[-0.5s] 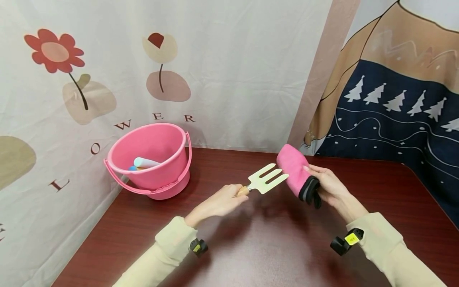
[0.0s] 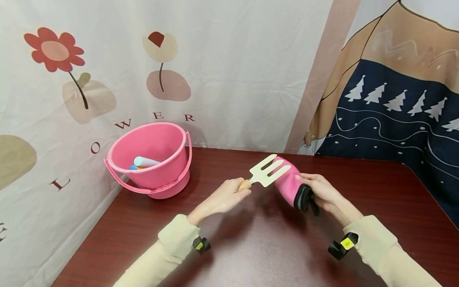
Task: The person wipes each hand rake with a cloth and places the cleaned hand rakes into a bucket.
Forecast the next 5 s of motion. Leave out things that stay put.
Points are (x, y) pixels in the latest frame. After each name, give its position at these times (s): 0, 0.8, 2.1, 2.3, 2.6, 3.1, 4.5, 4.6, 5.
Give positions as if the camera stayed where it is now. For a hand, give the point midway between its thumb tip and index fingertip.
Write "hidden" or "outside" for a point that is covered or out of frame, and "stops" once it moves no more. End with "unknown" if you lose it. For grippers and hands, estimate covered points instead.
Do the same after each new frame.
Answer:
cream hand rake with wooden handle: (261, 176) (267, 181) (254, 177) (255, 173) (261, 173) (265, 177) (246, 181) (245, 180) (232, 168)
pink cloth with black trim: (293, 187) (280, 197) (301, 171) (295, 178) (281, 194) (277, 192) (300, 173) (300, 174) (301, 180)
left hand: (238, 193) (243, 198) (232, 193) (234, 190) (238, 191) (243, 194) (221, 194) (220, 193) (209, 183)
right hand: (287, 177) (274, 185) (298, 164) (291, 171) (276, 182) (272, 179) (297, 166) (297, 167) (298, 172)

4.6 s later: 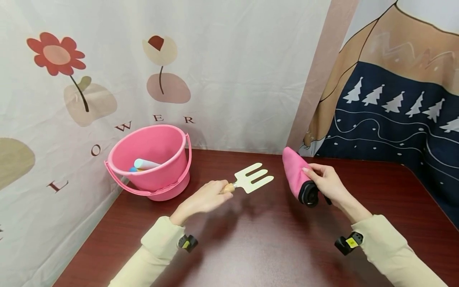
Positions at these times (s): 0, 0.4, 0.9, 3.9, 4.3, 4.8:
cream hand rake with wooden handle: (245, 182) (232, 170) (192, 146) hidden hidden hidden
pink cloth with black trim: (299, 175) (301, 181) (298, 178) (304, 190) (304, 191) (298, 190)
left hand: (219, 195) (208, 185) (169, 162) unknown
right hand: (296, 168) (297, 173) (297, 177) (302, 188) (304, 191) (297, 191)

